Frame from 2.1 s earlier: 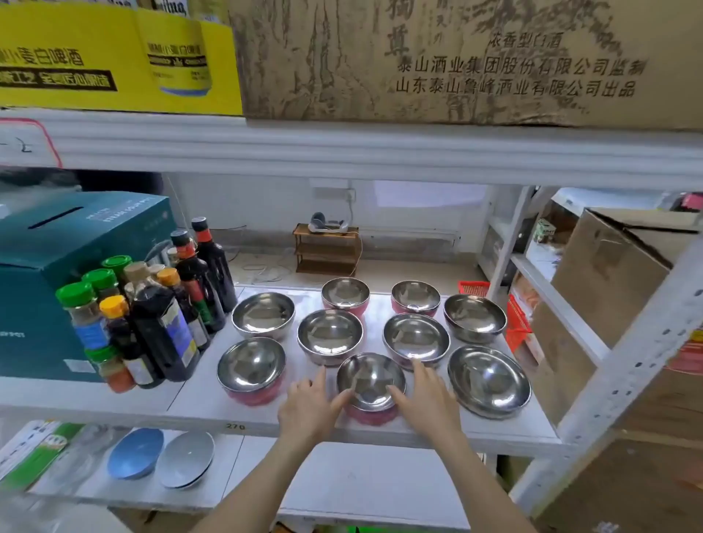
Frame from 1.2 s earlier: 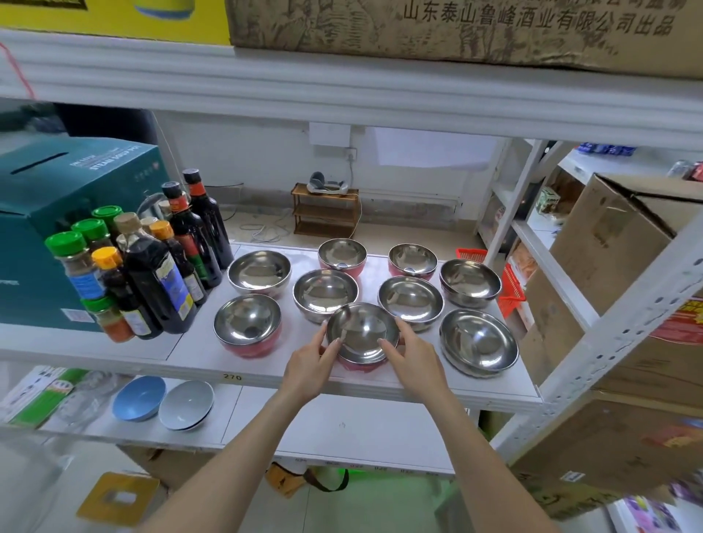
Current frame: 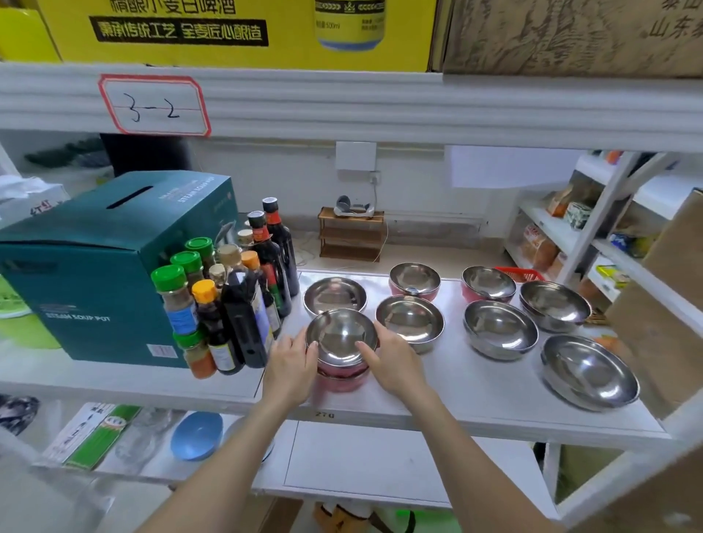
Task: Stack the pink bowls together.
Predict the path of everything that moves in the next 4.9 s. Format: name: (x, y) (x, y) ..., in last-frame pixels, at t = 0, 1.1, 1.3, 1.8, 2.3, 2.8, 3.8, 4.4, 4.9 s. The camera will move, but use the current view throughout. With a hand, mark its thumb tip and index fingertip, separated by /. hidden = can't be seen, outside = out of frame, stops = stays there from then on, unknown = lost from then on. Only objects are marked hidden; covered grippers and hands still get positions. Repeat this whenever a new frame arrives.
pink bowl with steel interior: (488, 285) (488, 285) (488, 285) (488, 285) (488, 285) (491, 284) (503, 251) (428, 254) (346, 315)
left hand: (311, 341)/(304, 326) (429, 317)/(404, 274) (471, 306)/(444, 264) (497, 284)/(466, 252) (483, 281)/(457, 258) (478, 283)/(455, 279) (480, 251)/(460, 230) (398, 255)/(374, 229) (324, 317)/(303, 292)
right hand: (359, 341)/(368, 328) (467, 336)/(494, 300) (505, 319)/(533, 284) (526, 278)/(546, 249) (505, 273)/(521, 248) (498, 284)/(509, 279) (510, 254)/(517, 244) (441, 258)/(446, 237) (364, 314)/(376, 289)

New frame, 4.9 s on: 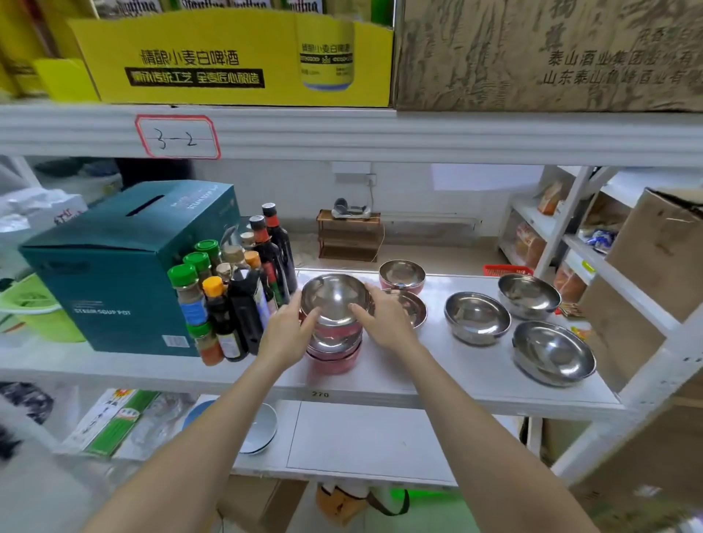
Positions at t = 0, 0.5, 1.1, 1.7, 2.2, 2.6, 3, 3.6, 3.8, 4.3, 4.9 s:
pink bowl with steel interior: (335, 303) (330, 318) (329, 319) (336, 323) stops
pink bowl with steel interior: (402, 277) (402, 277) (402, 277) (402, 277) (402, 277) (402, 277) (406, 277) (419, 250) (416, 235) (348, 240) (329, 306)
left hand: (317, 306)/(299, 286) (312, 323)/(297, 303) (311, 317)/(296, 301) (377, 265)/(345, 235) (399, 248)/(370, 230) (402, 263)/(376, 256) (398, 270)/(378, 275) (408, 244)/(385, 237) (404, 227)/(382, 219) (334, 234)/(311, 221) (318, 301)/(300, 289)
right hand: (351, 304)/(363, 282) (345, 322)/(359, 301) (347, 320)/(360, 301) (407, 269)/(433, 242) (426, 248)/(446, 226) (414, 268)/(428, 256) (412, 274)/(418, 275) (430, 245)/(434, 241) (429, 231)/(434, 222) (368, 236)/(371, 227) (349, 301)/(361, 284)

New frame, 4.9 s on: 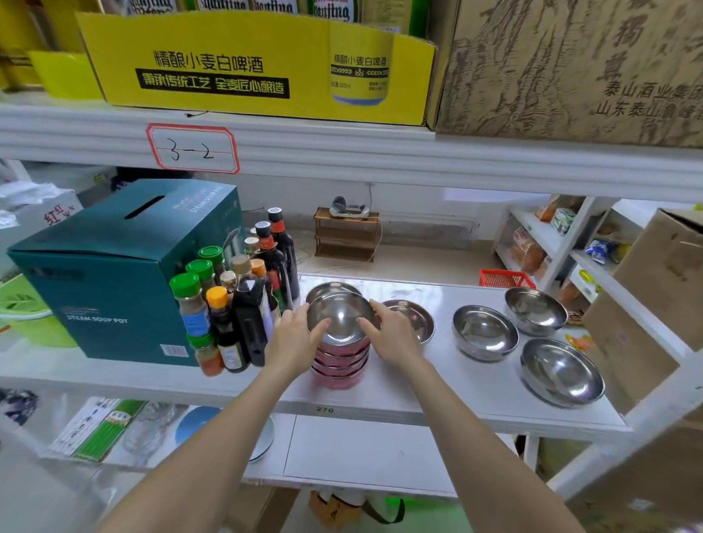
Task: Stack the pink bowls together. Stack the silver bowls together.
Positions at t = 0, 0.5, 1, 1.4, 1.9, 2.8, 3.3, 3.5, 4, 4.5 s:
silver steel bowl: (484, 332) (484, 332) (484, 332) (484, 332) (484, 332) (481, 333) (478, 327) (485, 313) (570, 320) (563, 355)
left hand: (327, 316)/(308, 301) (327, 318)/(308, 301) (332, 316)/(310, 296) (367, 296)/(346, 275) (442, 284)/(417, 264) (473, 331)/(452, 323) (471, 330)/(454, 320) (478, 315)/(457, 298) (564, 315)/(538, 291) (554, 350)/(536, 328)
right hand: (359, 317)/(371, 298) (361, 320)/(369, 306) (360, 323)/(377, 303) (395, 310)/(411, 289) (480, 282)/(493, 267) (499, 325)/(510, 315) (498, 325)/(503, 322) (507, 313)/(511, 304) (599, 324)/(602, 313) (593, 355)/(594, 339)

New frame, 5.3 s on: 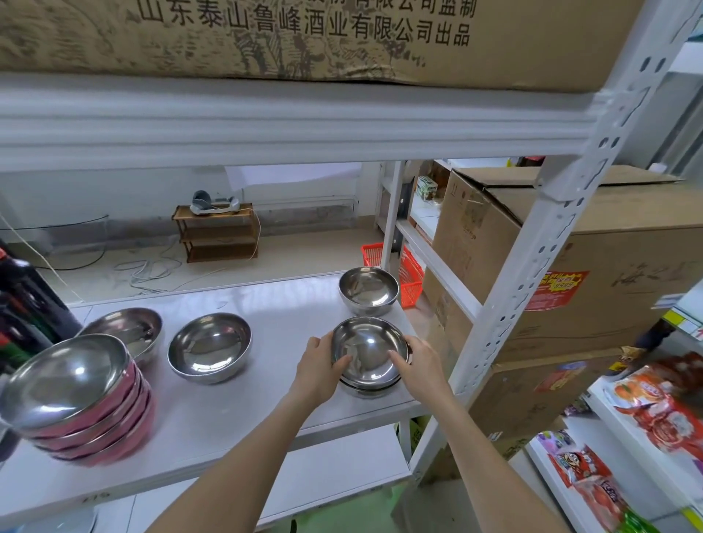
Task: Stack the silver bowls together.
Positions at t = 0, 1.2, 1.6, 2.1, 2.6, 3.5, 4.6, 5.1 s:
silver steel bowl: (368, 290) (368, 290) (368, 291) (369, 264) (372, 303) (363, 348) (355, 361) (355, 361)
left hand: (349, 351)/(340, 330) (347, 286)/(329, 275) (350, 290)/(349, 296) (344, 265)/(349, 268) (342, 302)/(345, 307) (339, 346)/(334, 334) (209, 329)/(161, 319) (208, 346)/(159, 345)
right hand: (389, 350)/(394, 344) (378, 285)/(396, 269) (380, 290)/(396, 275) (384, 262)/(404, 246) (393, 299)/(400, 289) (386, 346)/(407, 324) (248, 294)/(266, 266) (233, 337)/(241, 312)

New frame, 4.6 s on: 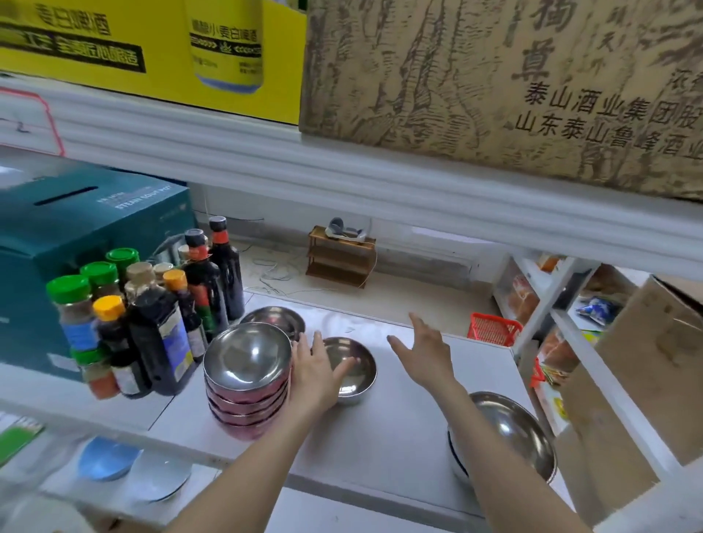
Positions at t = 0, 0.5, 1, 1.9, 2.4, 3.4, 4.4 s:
silver steel bowl: (349, 369) (343, 369) (351, 368) (533, 410) (518, 434) (512, 433) (500, 433)
left hand: (349, 353)/(312, 329) (338, 366)/(299, 348) (339, 371)/(312, 348) (512, 401)/(481, 358) (499, 420)/(470, 375) (490, 431)/(463, 400) (396, 336)/(379, 290)
right hand: (391, 334)/(411, 312) (358, 366)/(368, 344) (368, 369)/(380, 346) (552, 416)/(567, 399) (537, 440)/(551, 423) (533, 439)/(546, 441) (458, 356)/(489, 323)

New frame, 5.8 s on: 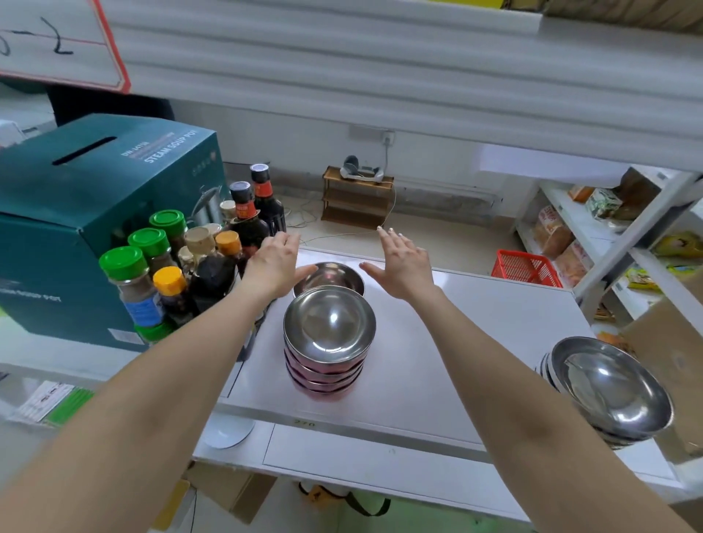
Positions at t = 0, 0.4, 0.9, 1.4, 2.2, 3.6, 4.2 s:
silver steel bowl: (331, 278) (331, 278) (331, 278) (329, 278) (375, 217) (621, 376) (603, 375)
left hand: (315, 264)/(294, 234) (318, 274)/(298, 250) (311, 286)/(291, 277) (316, 282)/(296, 278) (359, 206)/(338, 195) (607, 358)/(567, 339) (583, 358)/(549, 335)
right hand: (360, 261)/(381, 225) (356, 273)/(374, 243) (349, 286)/(366, 263) (345, 290)/(355, 282) (400, 216)/(418, 198) (673, 387)/(671, 382) (653, 386)/(668, 364)

